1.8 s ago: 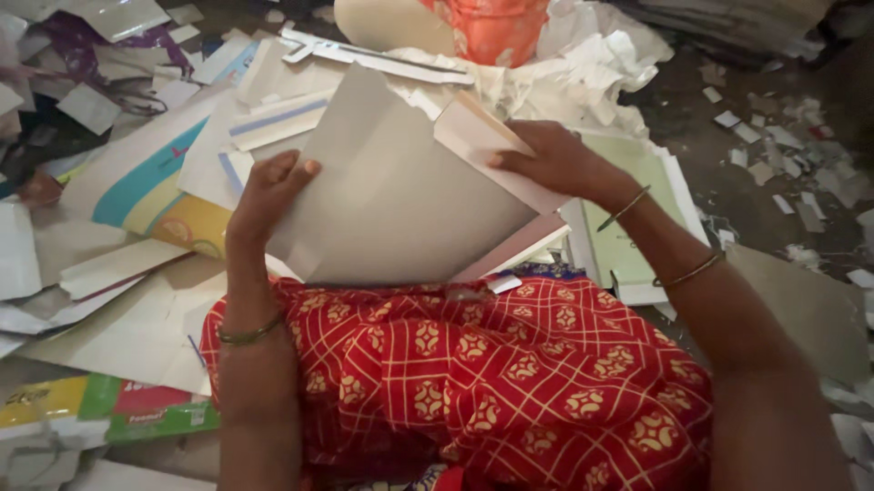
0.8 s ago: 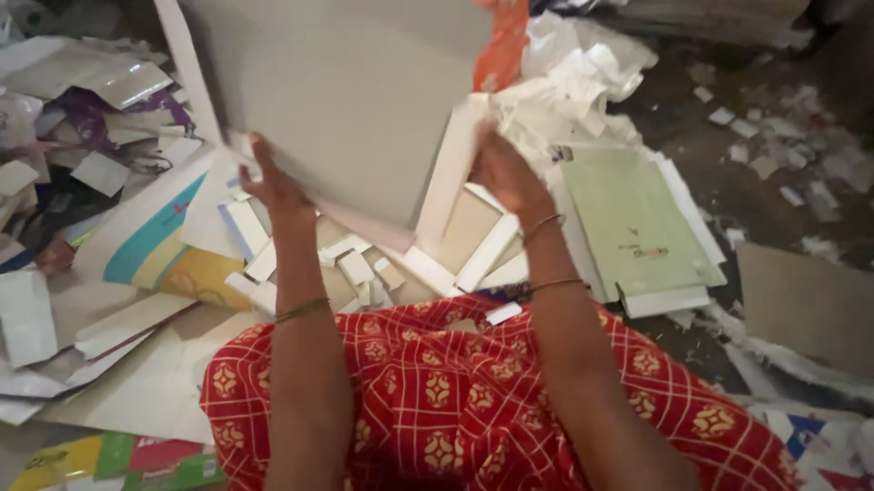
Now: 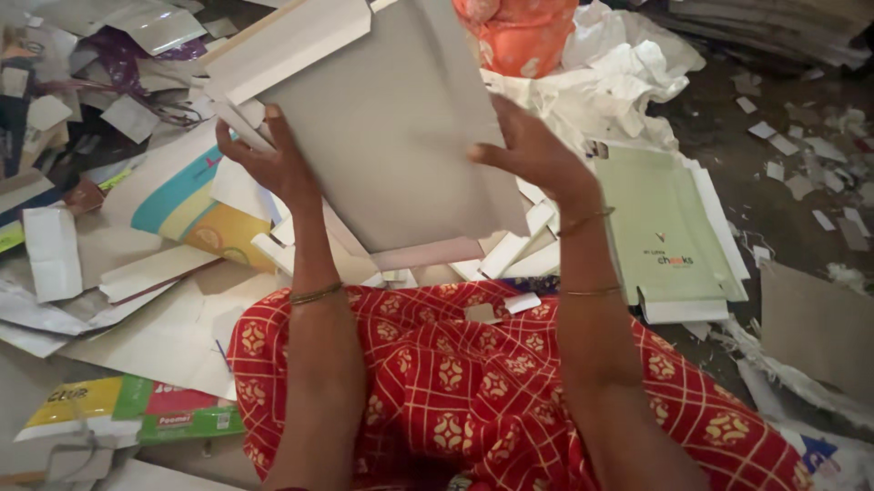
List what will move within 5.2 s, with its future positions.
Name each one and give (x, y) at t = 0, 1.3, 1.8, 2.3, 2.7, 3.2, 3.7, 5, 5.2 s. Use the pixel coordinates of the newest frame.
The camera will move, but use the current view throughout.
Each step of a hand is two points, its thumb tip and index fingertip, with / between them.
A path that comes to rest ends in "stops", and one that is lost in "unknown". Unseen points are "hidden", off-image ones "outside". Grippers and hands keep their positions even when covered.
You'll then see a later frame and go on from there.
beige BEN KID flattened carton with grey back: (382, 130) (424, 129) (424, 152) (431, 148) (441, 155) (459, 104) (448, 136) (453, 100) (477, 101)
left hand: (270, 112)/(221, 119) (294, 133)/(280, 120) (321, 138)/(288, 104) (289, 138)/(290, 125) (291, 135)/(289, 109) (345, 147)/(323, 131) (309, 126)/(337, 117) (357, 145)/(355, 133) (371, 151)/(366, 136)
right hand: (471, 151)/(475, 93) (531, 97)/(533, 77) (502, 119)/(503, 98) (534, 119)/(538, 103) (545, 117)/(547, 101) (554, 85)/(560, 66) (562, 99)/(570, 77) (539, 119)/(535, 119) (565, 109)/(574, 98)

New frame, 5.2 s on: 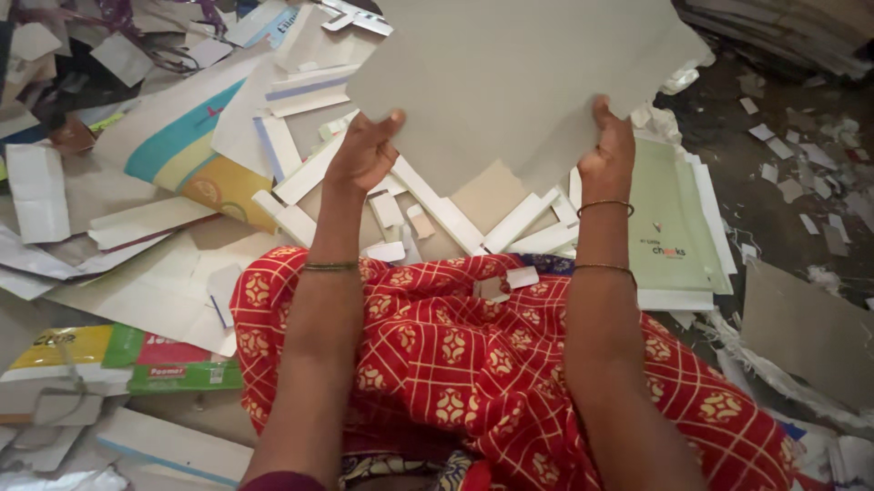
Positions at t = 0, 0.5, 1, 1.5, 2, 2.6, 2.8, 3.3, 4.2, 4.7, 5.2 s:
beige BEN KID flattened carton with grey back: (512, 75) (499, 45) (477, 139) (478, 109) (490, 105) (483, 143) (481, 125) (503, 109) (406, 65) (432, 56) (420, 67)
left hand: (396, 115)/(392, 97) (375, 118)/(387, 139) (297, 90)/(351, 71) (369, 114)/(356, 82) (358, 99)/(363, 76) (337, 62)/(362, 45) (358, 88)/(346, 35) (351, 105)/(340, 76) (240, 61)/(216, 29) (247, 46)/(224, 16) (290, 18)/(289, 18)
right hand: (599, 96)/(608, 85) (593, 83)/(624, 59) (597, 102)/(592, 83) (671, 77)/(648, 42) (606, 109)/(624, 69) (598, 123)/(599, 105) (590, 105)/(596, 84) (619, 85)/(629, 64) (679, 85)/(620, 46) (637, 74)/(655, 52) unknown

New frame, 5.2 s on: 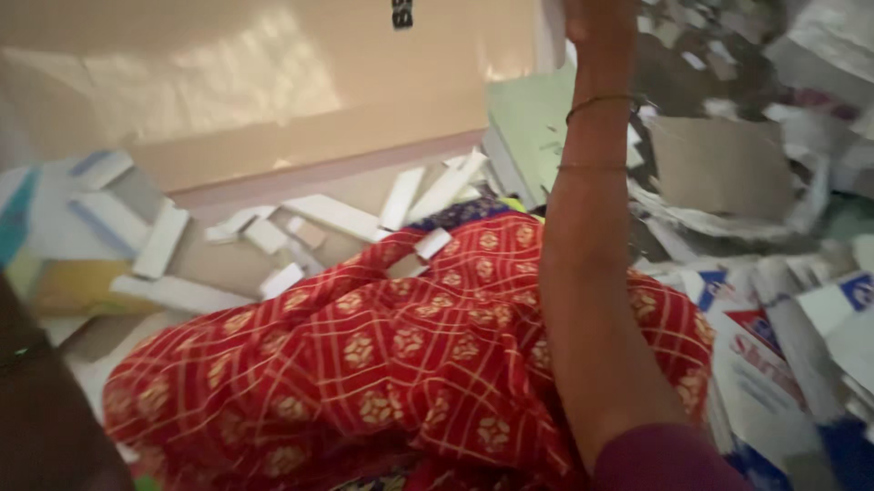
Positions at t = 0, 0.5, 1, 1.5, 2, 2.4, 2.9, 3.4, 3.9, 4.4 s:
beige BEN KID flattened carton with grey back: (259, 75) (615, 46) (546, 92) (555, 104) stops
green flattened carton with brown back and white flaps: (348, 188) (348, 188) (348, 188) (348, 188) (335, 122) (350, 119) (339, 91) (354, 26) (207, 76) (300, 15)
left hand: (83, 68)/(88, 68) (215, 57)/(212, 24) (207, 92)/(196, 62) (277, 128)/(274, 113) (304, 173)/(288, 151) (309, 175)/(294, 152) (295, 161)/(279, 141) (219, 97)/(242, 79) (209, 112)/(192, 93) (326, 114)/(361, 81)

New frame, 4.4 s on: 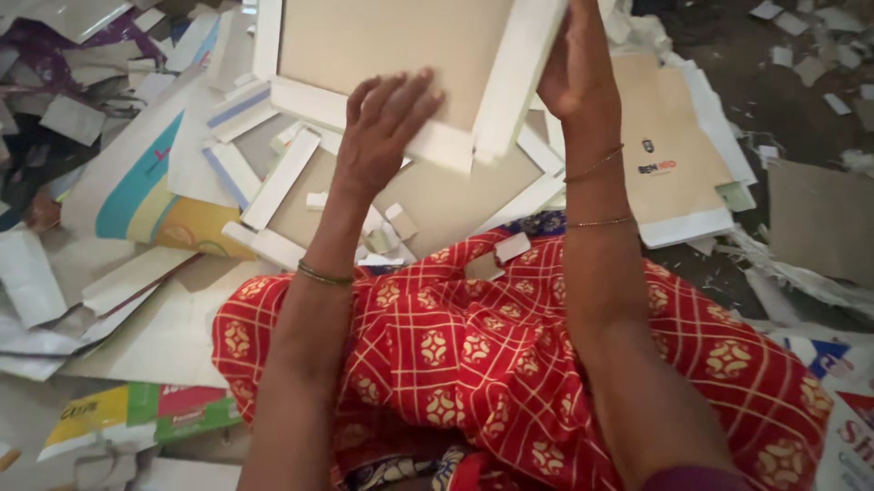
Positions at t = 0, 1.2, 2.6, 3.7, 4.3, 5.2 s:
green flattened carton with brown back and white flaps: (396, 55) (416, 146) (410, 139) (427, 70) (431, 78) (443, 61)
left hand: (398, 119)/(437, 91) (353, 60)/(346, 63) (287, 56)/(289, 74) (442, 122)/(459, 106) (463, 133)/(464, 124) (390, 102)/(403, 70)
right hand: (530, 36)/(530, 6) (478, 85)/(480, 62) (504, 50)/(511, 40) (502, 32)/(502, 17) (488, 28)/(487, 22) (469, 20)/outside

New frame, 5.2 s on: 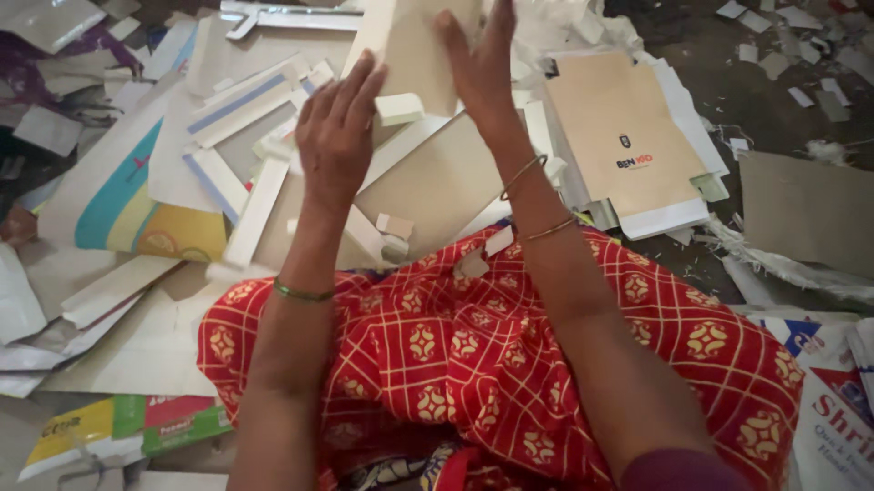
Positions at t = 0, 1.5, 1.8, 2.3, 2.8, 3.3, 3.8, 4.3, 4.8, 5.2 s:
green flattened carton with brown back and white flaps: (417, 55) (443, 66) (300, 32) (383, 45) (398, 115) (428, 94) (418, 72) (375, 82) (358, 43) (377, 81)
left hand: (368, 99)/(380, 66) (396, 118)/(400, 99) (261, 69)/(264, 55) (324, 99)/(325, 87) (434, 202)/(439, 181) (436, 165)/(436, 163) (377, 124)/(352, 108) (255, 98)/(270, 70) (245, 89)/(255, 91) (271, 101)/(284, 95)
right hand: (445, 15)/outside (421, 105)/(414, 111) (343, 197)/(343, 193) (471, 35)/(432, 62) (460, 106)/(481, 95) (500, 68)/(512, 51) (487, 38)/(501, 15) (493, 86)/(505, 67) (475, 83)/(505, 37) (499, 49)/(513, 22)

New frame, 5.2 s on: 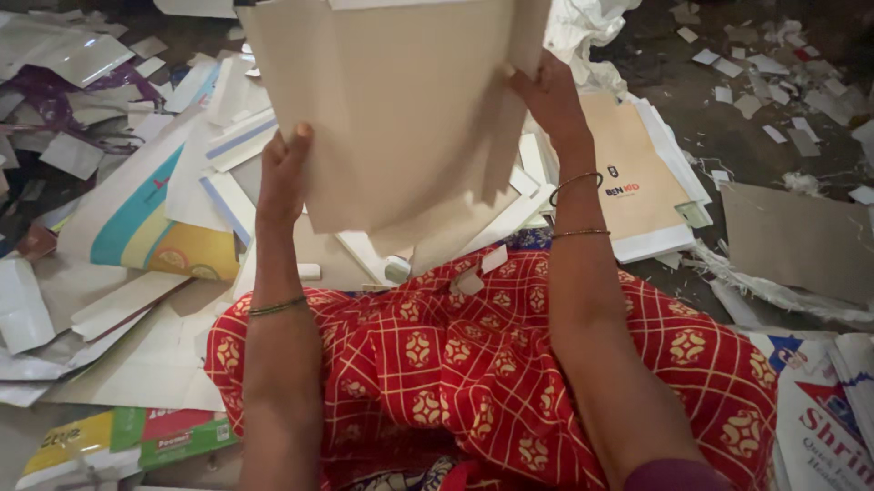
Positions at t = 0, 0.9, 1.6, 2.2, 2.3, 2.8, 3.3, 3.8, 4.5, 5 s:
green flattened carton with brown back and white flaps: (396, 109) (396, 176) (394, 170) (382, 167) (378, 166) (426, 145) (455, 157) (407, 124) (350, 132) (361, 158)
left hand: (299, 126)/(311, 121) (361, 120)/(304, 70) (297, 85)/(311, 94) (315, 83)/(324, 93) (314, 84)/(322, 95) (284, 57)/(305, 35) (364, 169)/(330, 114) (268, 120)/(227, 89) (198, 115)/(189, 103) (229, 179)/(206, 154)
right hand: (509, 81)/(522, 57) (449, 107)/(441, 107) (462, 88)/(465, 80) (413, 108)/(434, 36) (400, 89)/(424, 50) (312, 168)/(326, 188) (356, 133)/(363, 155) (326, 207)/(330, 217) (427, 94)/(451, 24) (406, 105)/(396, 82)

